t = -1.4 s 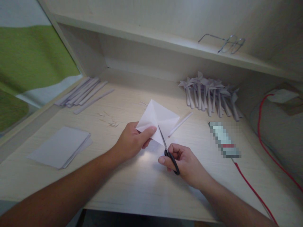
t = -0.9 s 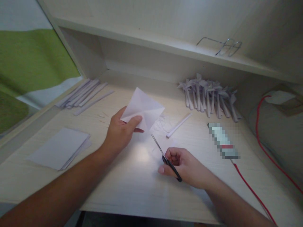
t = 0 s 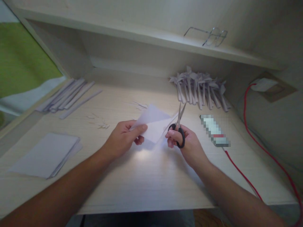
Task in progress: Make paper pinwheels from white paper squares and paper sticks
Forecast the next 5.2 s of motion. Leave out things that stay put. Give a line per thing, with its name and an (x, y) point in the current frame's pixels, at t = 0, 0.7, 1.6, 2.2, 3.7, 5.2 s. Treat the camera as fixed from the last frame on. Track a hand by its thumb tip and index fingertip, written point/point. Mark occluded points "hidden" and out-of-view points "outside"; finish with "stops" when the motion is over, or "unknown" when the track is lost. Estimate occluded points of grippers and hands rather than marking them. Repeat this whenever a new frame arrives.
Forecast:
white paper square: (153, 124) (143, 112) (143, 113) (148, 117) (142, 118) (139, 114)
black-handled scissors: (178, 127) (160, 146) (159, 145) (160, 144) (178, 135) (159, 148)
left hand: (148, 126)/(144, 136) (140, 119)/(137, 128) (140, 119)/(137, 130) (145, 123)/(140, 135) (137, 120)/(134, 127) (136, 117)/(130, 130)
right hand: (167, 132)/(169, 135) (150, 160)/(158, 155) (150, 155)/(163, 156) (151, 156)/(162, 154) (161, 149)/(171, 141) (151, 161)/(159, 157)

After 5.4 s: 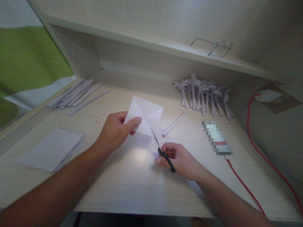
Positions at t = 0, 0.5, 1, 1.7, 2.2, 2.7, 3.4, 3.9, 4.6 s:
white paper square: (144, 117) (145, 117) (146, 115) (146, 117) (148, 119) (150, 120) (150, 120) (151, 118) (157, 142)
black-handled scissors: (161, 151) (162, 150) (162, 150) (161, 149) (162, 148) (163, 148) (163, 147) (163, 145) (180, 133)
left hand: (141, 120)/(135, 131) (142, 119)/(135, 131) (143, 118)/(137, 130) (144, 120)/(136, 132) (145, 122)/(138, 133) (147, 123)/(138, 134) (147, 123)/(139, 134) (150, 128)/(140, 134) (150, 145)/(151, 142)
right hand: (153, 163)/(161, 160) (152, 163)/(161, 160) (153, 160)/(165, 160) (153, 159)/(165, 160) (154, 157)/(165, 160) (154, 156)/(165, 159) (154, 157)/(166, 157) (154, 156)/(165, 155) (167, 143)/(171, 140)

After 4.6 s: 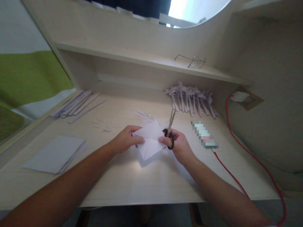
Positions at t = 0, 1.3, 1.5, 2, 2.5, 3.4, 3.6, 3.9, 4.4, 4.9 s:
white paper square: (151, 139) (140, 116) (141, 117) (141, 117) (141, 117) (144, 121) (145, 122) (145, 122) (141, 118) (142, 127)
black-handled scissors: (169, 130) (156, 147) (155, 146) (156, 146) (156, 146) (156, 145) (156, 145) (156, 145) (156, 145) (186, 147)
left hand: (145, 142)/(146, 140) (138, 120)/(134, 129) (138, 120)/(134, 129) (138, 120)/(135, 129) (139, 120)/(135, 129) (141, 123)/(137, 133) (142, 123)/(137, 133) (142, 123)/(137, 134) (140, 121)/(137, 128) (140, 130)/(140, 133)
right hand: (159, 139)/(163, 137) (148, 158)/(155, 155) (148, 156)/(154, 154) (148, 156)/(156, 155) (149, 154)/(159, 156) (148, 152)/(158, 154) (148, 152)/(158, 154) (148, 151)/(158, 154) (150, 154)/(158, 154) (184, 151)/(190, 151)

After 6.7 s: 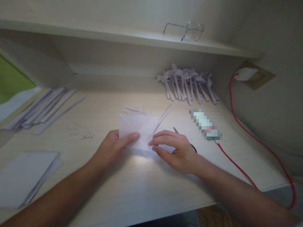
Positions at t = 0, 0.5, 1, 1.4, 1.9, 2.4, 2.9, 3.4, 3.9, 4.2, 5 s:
white paper square: (139, 132) (137, 133) (138, 135) (139, 134) (142, 139) (138, 134) stops
left hand: (141, 135)/(140, 139) (141, 137)/(141, 140) (144, 138)/(142, 136) (144, 137)/(142, 141) (144, 142)/(141, 144) (141, 136)/(141, 136) stops
right hand: (157, 148)/(148, 146) (155, 146)/(151, 146) (155, 145)/(154, 144) (155, 143)/(156, 137) (158, 138)/(160, 137) (159, 145)/(151, 140) (154, 150)/(150, 151) (154, 146)/(152, 146) (153, 146)/(151, 145) (153, 145)/(152, 144) (153, 143)/(155, 141)

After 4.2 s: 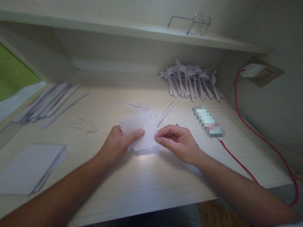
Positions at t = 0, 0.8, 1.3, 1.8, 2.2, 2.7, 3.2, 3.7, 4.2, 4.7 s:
white paper square: (143, 131) (143, 131) (147, 140) (144, 133) (143, 130) (142, 131) (143, 132) (144, 127) (142, 127) (142, 128)
left hand: (145, 132)/(145, 132) (146, 132)/(145, 135) (153, 142)/(148, 147) (143, 130)/(143, 130) (146, 131)/(143, 135) (145, 131)/(144, 133) (147, 133)/(144, 134) (148, 132)/(145, 138) (140, 128)/(138, 130) (143, 127)/(142, 131)
right hand: (157, 140)/(155, 139) (156, 138)/(158, 135) (160, 135)/(168, 127) (160, 132)/(160, 131) (162, 136)/(155, 133) (158, 143)/(155, 141) (157, 140)/(153, 140) (159, 135)/(160, 131) (162, 138)/(163, 139) (162, 140)/(153, 136)

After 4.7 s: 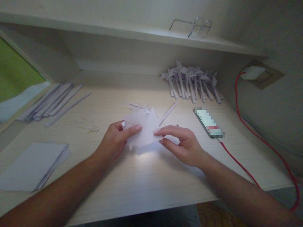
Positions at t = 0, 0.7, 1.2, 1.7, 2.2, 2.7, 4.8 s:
black-handled scissors: (187, 139) (187, 139) (187, 139) (187, 139) (187, 139) (190, 139) (160, 123)
left hand: (144, 127)/(143, 131) (147, 132)/(145, 133) (148, 132)/(147, 132) (148, 133)/(143, 139) (144, 129)/(139, 136) (148, 130)/(141, 140) unknown
right hand: (163, 140)/(155, 136) (157, 143)/(153, 141) (157, 141)/(156, 137) (161, 137)/(158, 137) (175, 133)/(175, 134) (192, 148)/(198, 153) (154, 142)/(167, 140)

